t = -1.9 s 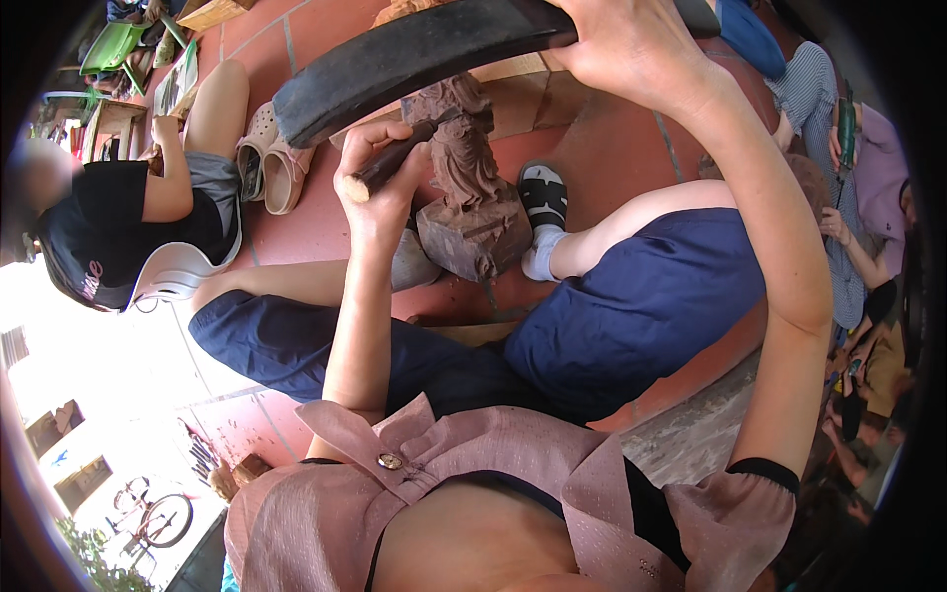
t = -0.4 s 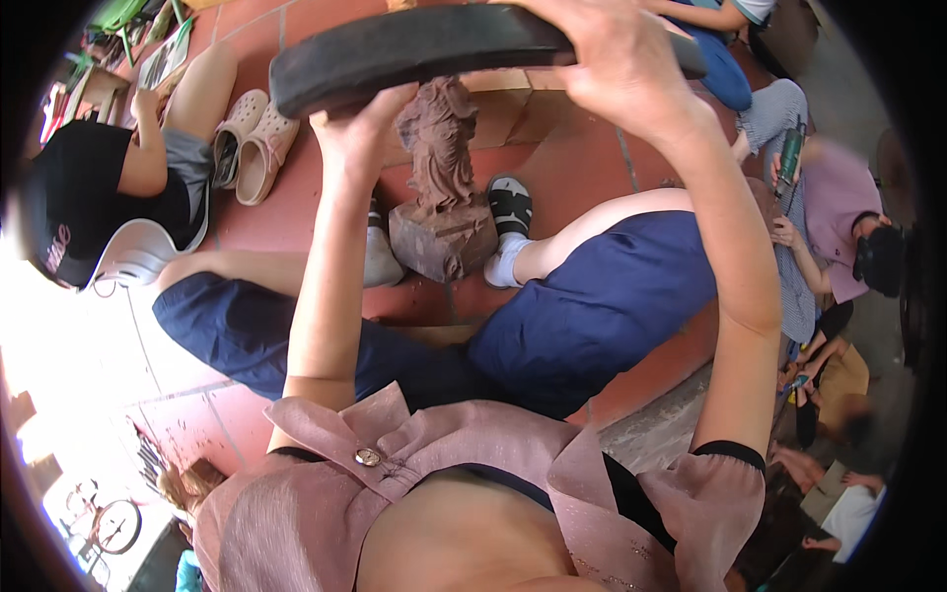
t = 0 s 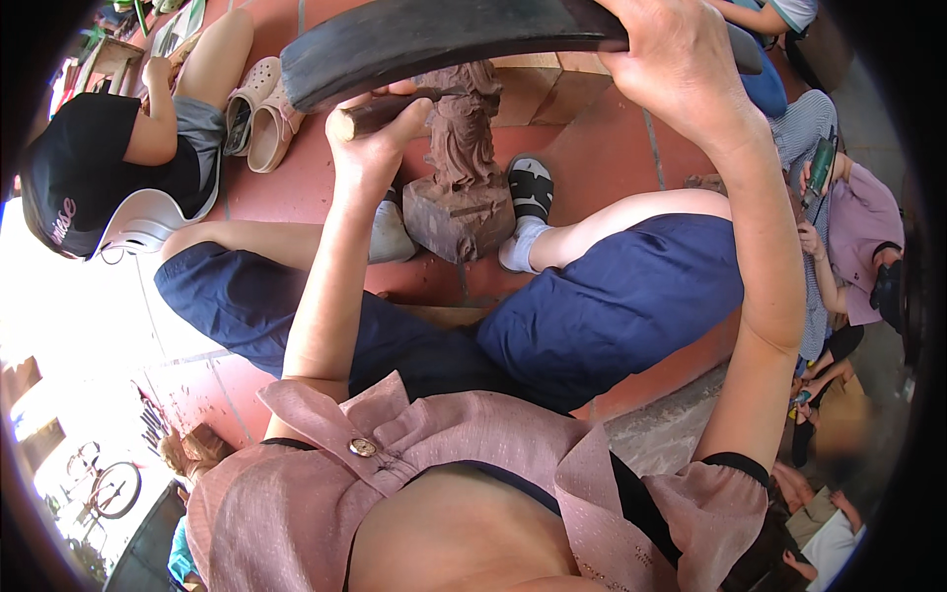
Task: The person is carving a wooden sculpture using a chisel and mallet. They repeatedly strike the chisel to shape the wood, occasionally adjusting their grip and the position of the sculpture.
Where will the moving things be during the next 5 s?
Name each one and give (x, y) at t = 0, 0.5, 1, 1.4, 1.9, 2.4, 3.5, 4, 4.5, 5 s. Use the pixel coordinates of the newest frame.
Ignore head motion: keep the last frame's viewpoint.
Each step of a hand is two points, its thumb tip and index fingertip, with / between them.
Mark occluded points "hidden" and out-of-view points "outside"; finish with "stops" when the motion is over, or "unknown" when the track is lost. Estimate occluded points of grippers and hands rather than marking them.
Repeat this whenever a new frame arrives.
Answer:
long black wooden mallet bar: (503, 27) (477, 27) (434, 45) (459, 29) (373, 36) (374, 39) (471, 30) (596, 9) (561, 53) (564, 37)
wooden-handled chisel: (392, 108) (397, 104) (404, 99) (375, 88) (393, 76) (411, 90) (335, 66) (361, 160) (376, 161) (345, 109)
left hand: (426, 100)/(414, 88) (425, 99)/(411, 87) (436, 95)/(424, 72) (416, 82)/(404, 63) (430, 79)/(418, 66) (447, 91)/(433, 79) (392, 55)/(375, 31) (348, 138)/(358, 147) (370, 144)/(367, 143) (354, 113)/(336, 90)
right hand: (602, 21)/outside (571, 23)/outside (523, 31)/outside (566, 31)/outside (525, 9)/outside (503, 17)/outside (525, 28)/outside (648, 37)/outside (623, 76)/(617, 30) (624, 76)/(627, 31)

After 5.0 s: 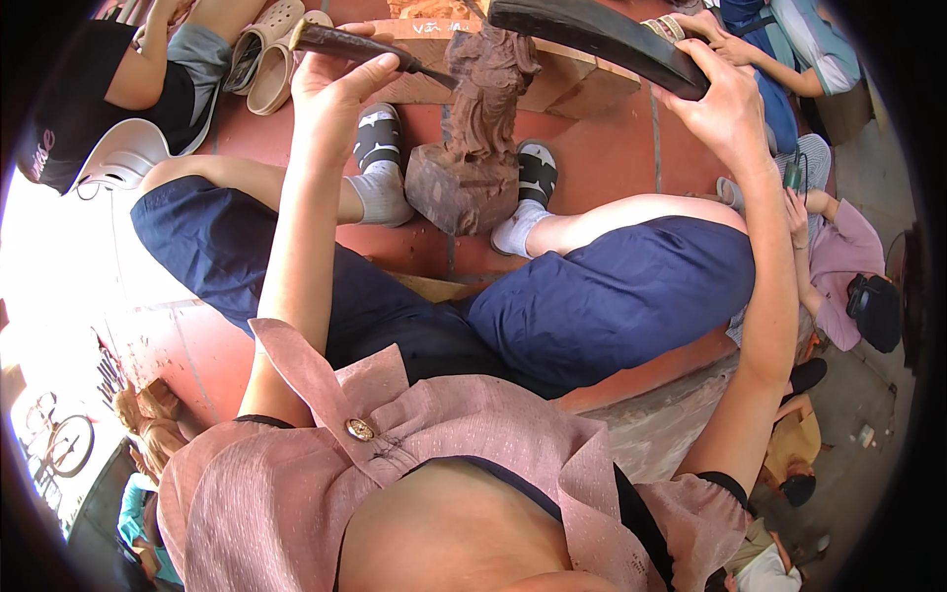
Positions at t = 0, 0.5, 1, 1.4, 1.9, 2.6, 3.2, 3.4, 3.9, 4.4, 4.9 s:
long black wooden mallet bar: (614, 37) (607, 45) (663, 39) (711, 164) (687, 192) (672, 215) (649, 191) (651, 194) (617, 177) (631, 157) (741, 52)
wooden-handled chisel: (377, 55) (406, 106) (501, 22) (563, 157) (553, 136) (584, 163) (570, 185) (580, 169) (550, 135) (516, 100) (384, 33)
left hand: (387, 60)/(372, 33) (427, 115)/(407, 94) (521, 69)/(515, 44) (585, 185)/(604, 182) (582, 174)/(595, 168) (574, 174)/(589, 167) (571, 185)/(588, 174) (571, 181)/(599, 163) (562, 160)/(574, 142) (531, 118)/(543, 88) (385, 54)/(387, 35)
right hand: (663, 87)/(676, 48) (662, 82)/(672, 39) (680, 92)/(703, 59) (672, 192)/(694, 179) (645, 205)/(670, 187) (670, 187)/(678, 180) (658, 186)/(666, 176) (659, 190)/(667, 180) (639, 183)/(648, 173) (662, 163)/(669, 149) (734, 76)/(768, 65)

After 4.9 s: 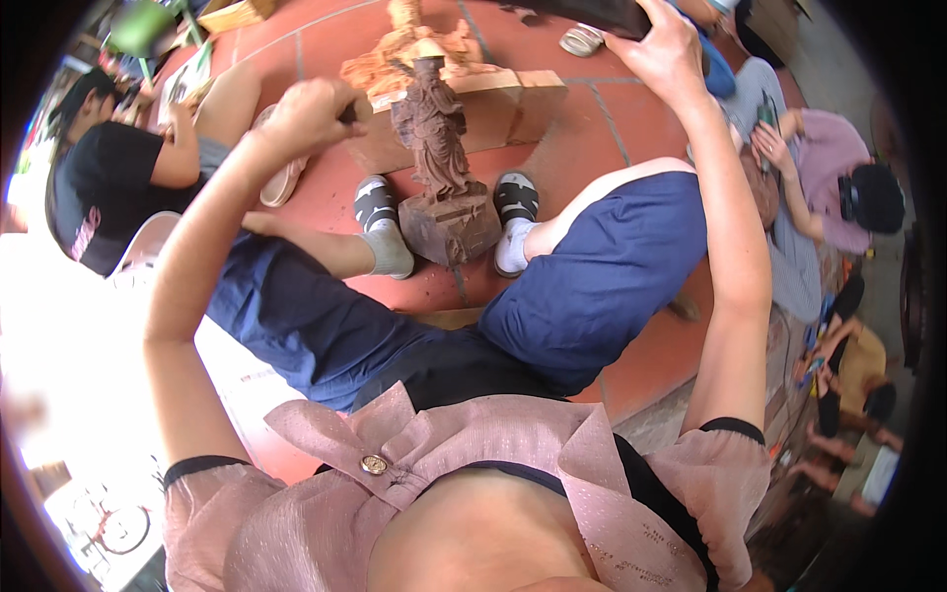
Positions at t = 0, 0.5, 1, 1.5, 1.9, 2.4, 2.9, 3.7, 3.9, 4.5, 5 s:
long black wooden mallet bar: (592, 10) (516, 9) (527, 15) (495, 42) (515, 61) (544, 72) (562, 103) (579, 176) (577, 176) (576, 180) (579, 184)
wooden-handled chisel: (349, 112) (345, 52) (295, 89) (331, 139) (385, 208) (439, 247) (480, 264) (509, 241) hidden hidden hidden
left hand: (354, 128)/(352, 114) (370, 55)/(361, 60) (291, 85)/(283, 77) (327, 125)/(326, 128) (373, 188)/(378, 194) (461, 237)/(459, 221) (481, 262)/(490, 251) (518, 244)/(515, 226) (522, 245)/(518, 227) (524, 258)/(527, 241) (532, 259)/(536, 238)
right hand: (599, 32)/(617, 6) (567, 41)/(563, 7) (557, 55)/(562, 18) (544, 59)/(537, 25) (562, 81)/(559, 46) (588, 99)/(585, 69) (598, 111)/(593, 89) (605, 158)/(588, 148) (603, 158)/(586, 147) (595, 161)/(580, 156) (596, 160)/(579, 152)

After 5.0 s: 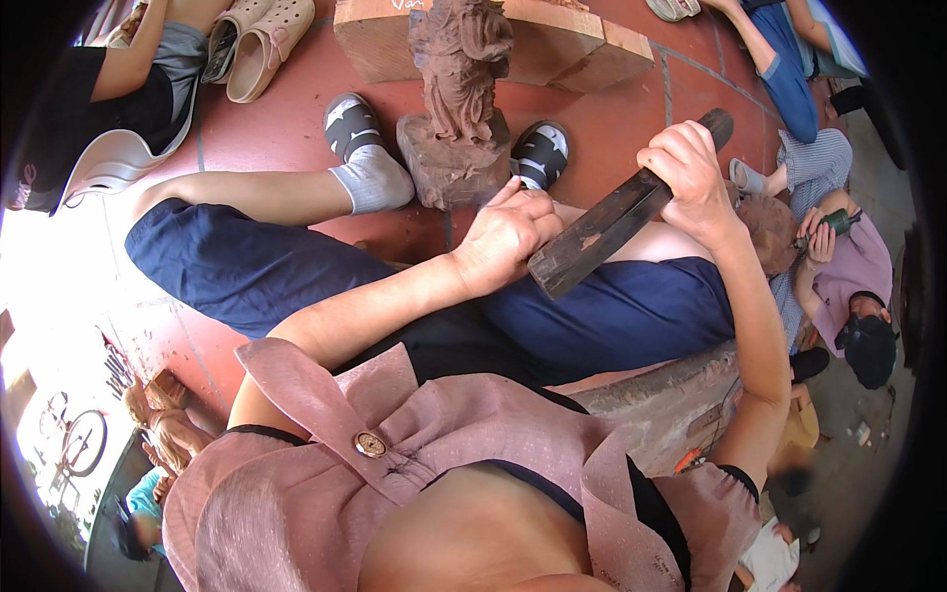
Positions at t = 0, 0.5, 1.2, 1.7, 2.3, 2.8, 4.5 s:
long black wooden mallet bar: (633, 203) (635, 209) (633, 195) (771, 89) (595, 171) stops
wooden-handled chisel: hidden (536, 229) (510, 241) (544, 168) (491, 17) outside outside
dark brown wooden figure sculpture: (459, 101) (459, 101) (459, 101) (459, 101) (459, 101) (459, 101) (452, 63)
left hand: (542, 251)/(555, 233) (536, 232)/(543, 217) (523, 243)/(530, 227) (558, 197)/(561, 166) (469, 33)/outside outside outside
right hand: (661, 175)/(648, 162) (652, 180)/(647, 168) (657, 172)/(643, 163) (729, 136)/(744, 129) (551, 225)/(553, 220) (677, 211)/(682, 204) (481, 20)/(474, 38)

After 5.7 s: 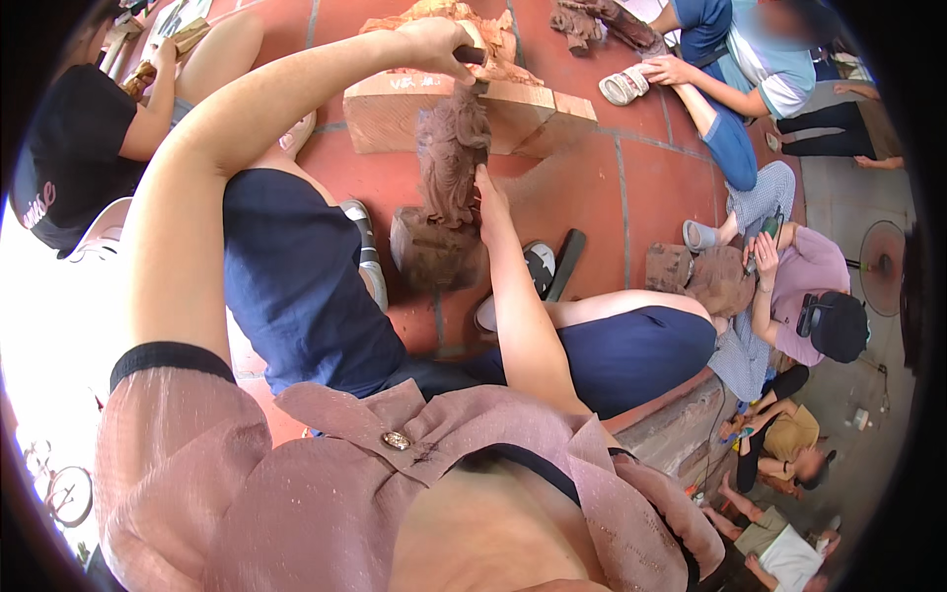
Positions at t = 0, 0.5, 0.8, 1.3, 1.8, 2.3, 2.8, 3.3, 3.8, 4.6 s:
long black wooden mallet bar: (564, 272) (564, 272) (560, 264) (554, 254) (634, 292) (602, 343) (634, 324) (612, 320) (627, 312) (616, 303)
wooden-handled chisel: (469, 55) (347, 60) (216, 95) (382, 239) (531, 255) (534, 264) (539, 264) (540, 253) (541, 252) (537, 229)
left hand: (463, 80)/(460, 51) (352, 26)/(347, 16) (221, 76)/(227, 65) (346, 212)/(348, 214) (533, 260)/(545, 254) (555, 285)/(564, 283) (564, 278)/(562, 267) (554, 264)/(569, 261) (561, 259)/(557, 252) (542, 236)/(542, 229)
right hand: (479, 166)/(470, 170) (571, 229)/(588, 222) (539, 281)/(548, 275) (551, 248)/(556, 230) (638, 231)/(630, 208) (574, 372)/(586, 348) (581, 365)/(606, 342) (566, 365)/(589, 341) (567, 357)/(595, 331) (538, 354)/(588, 307)

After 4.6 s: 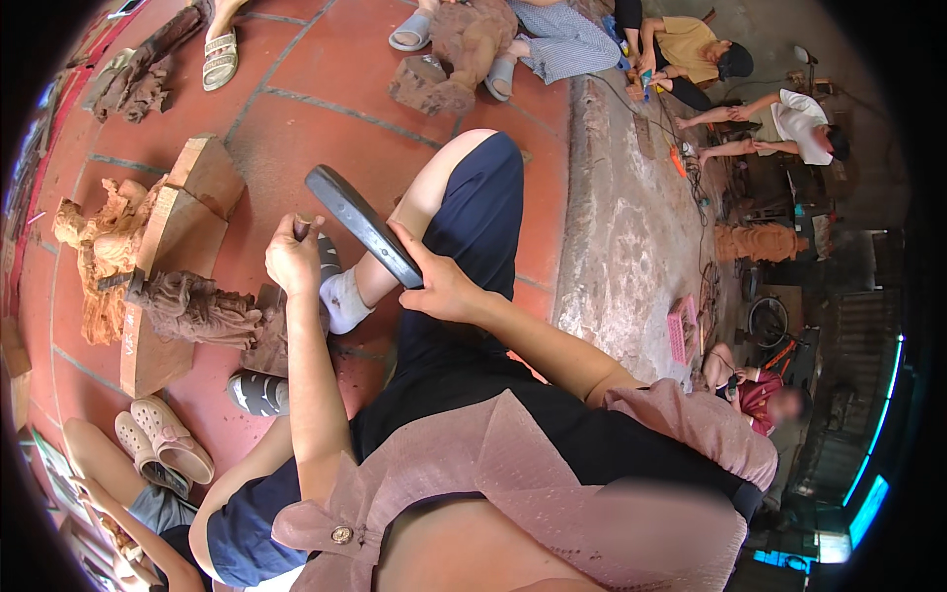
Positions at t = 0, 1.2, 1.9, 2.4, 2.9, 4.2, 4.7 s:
long black wooden mallet bar: (370, 229) (365, 240) (420, 248) (420, 239) (391, 211) (420, 208) (411, 221)
wooden-handled chisel: (300, 234) (296, 237) (326, 244) (309, 241) stops
left hand: (310, 229)/(302, 228) (310, 239)/(302, 217) (362, 223)/(344, 213) (330, 211)/(317, 215) (316, 215)/(306, 218) (333, 211)/(320, 216) (319, 210)/(310, 216)
right hand: (414, 299)/(392, 222) (404, 304)/(388, 224) (419, 285)/(414, 259) (417, 277)/(414, 248) (405, 284)/(397, 221) (412, 256)/(410, 216) (400, 273)/(393, 231)

